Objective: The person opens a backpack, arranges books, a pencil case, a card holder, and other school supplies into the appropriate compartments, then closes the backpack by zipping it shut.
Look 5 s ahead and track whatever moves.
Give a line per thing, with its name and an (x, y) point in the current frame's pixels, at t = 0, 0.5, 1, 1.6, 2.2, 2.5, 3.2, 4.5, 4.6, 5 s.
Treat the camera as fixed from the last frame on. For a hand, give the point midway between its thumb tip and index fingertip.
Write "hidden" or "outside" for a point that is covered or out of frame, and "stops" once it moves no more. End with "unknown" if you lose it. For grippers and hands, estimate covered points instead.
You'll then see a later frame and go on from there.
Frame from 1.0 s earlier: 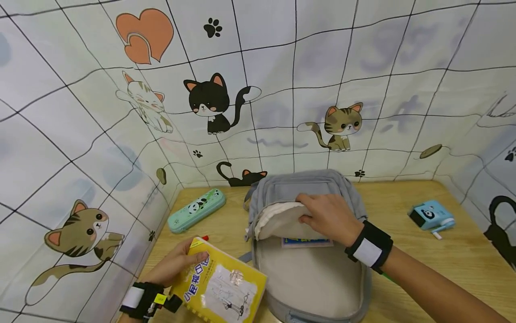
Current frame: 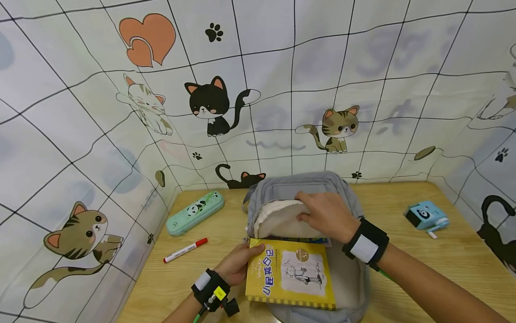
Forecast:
yellow book: (290, 274) (295, 264) (297, 265) (299, 261) (299, 250) (307, 260) (311, 250) hidden hidden hidden
left hand: (272, 246) (269, 244) (264, 249) (312, 286) (329, 259) (307, 271) (313, 256) (246, 232) (248, 229) (253, 237)
right hand: (300, 210) (299, 211) (299, 212) (299, 212) (300, 213) (299, 213) (300, 211) (302, 240) (303, 246) (307, 295)

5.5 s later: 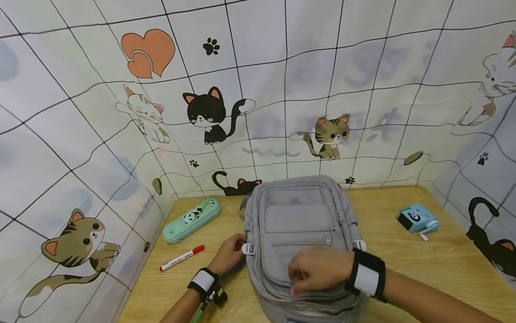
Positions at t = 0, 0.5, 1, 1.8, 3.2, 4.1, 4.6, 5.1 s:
left hand: (252, 246) (251, 246) (251, 249) (250, 265) (267, 298) (251, 284) (265, 293) (264, 293)

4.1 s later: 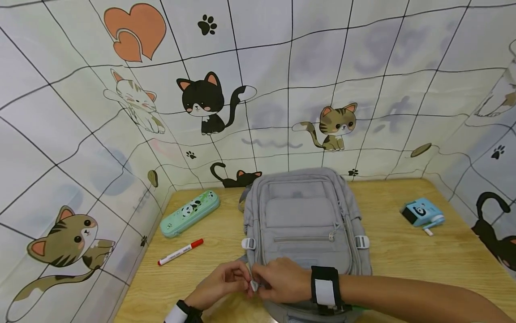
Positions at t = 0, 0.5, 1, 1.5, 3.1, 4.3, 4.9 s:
left hand: (252, 282) (267, 292) (266, 291) (282, 300) (295, 282) (255, 227) (251, 267)
right hand: (261, 290) (272, 295) (284, 306) (288, 307) (334, 312) (379, 276) (368, 219)

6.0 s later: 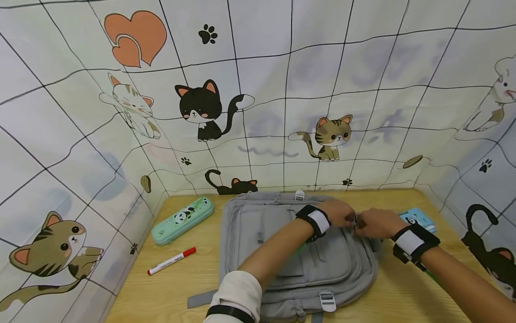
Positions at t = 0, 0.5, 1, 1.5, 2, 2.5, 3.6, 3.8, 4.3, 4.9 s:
left hand: (356, 223) (360, 222) (347, 210) (349, 210) (349, 206) (333, 198) (305, 189) (303, 189) (300, 190) (290, 191)
right hand: (364, 234) (368, 234) (368, 235) (360, 221) (360, 218) (361, 218) (364, 218) stops

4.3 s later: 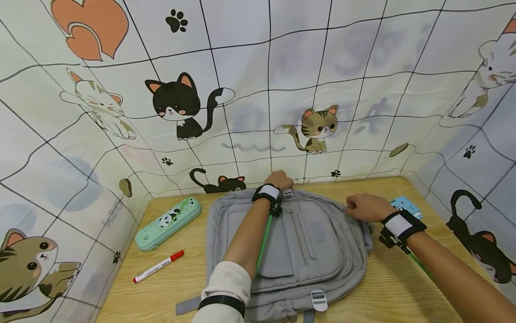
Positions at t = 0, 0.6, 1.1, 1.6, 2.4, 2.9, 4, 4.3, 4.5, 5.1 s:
left hand: (289, 185) (278, 186) (270, 187) unknown
right hand: (353, 212) (354, 212) (354, 212) (353, 213) (352, 214) (312, 199) (276, 197) (278, 198) (280, 199) (295, 198)

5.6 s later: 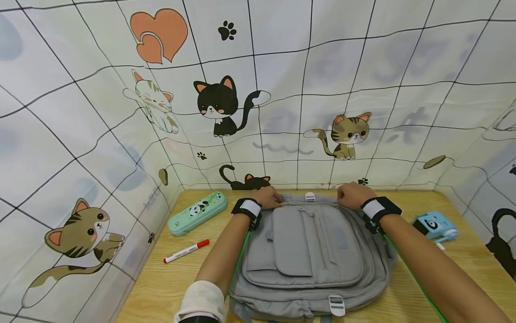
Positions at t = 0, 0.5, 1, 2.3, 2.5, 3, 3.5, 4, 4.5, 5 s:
left hand: (286, 205) (281, 201) (282, 202) (305, 193) (319, 205) (309, 219) (308, 220) (272, 224) (258, 239) (264, 226)
right hand: (341, 201) (344, 202) (345, 203) (357, 217) (356, 220) (358, 221) (369, 239) (363, 214) (364, 211) (384, 232)

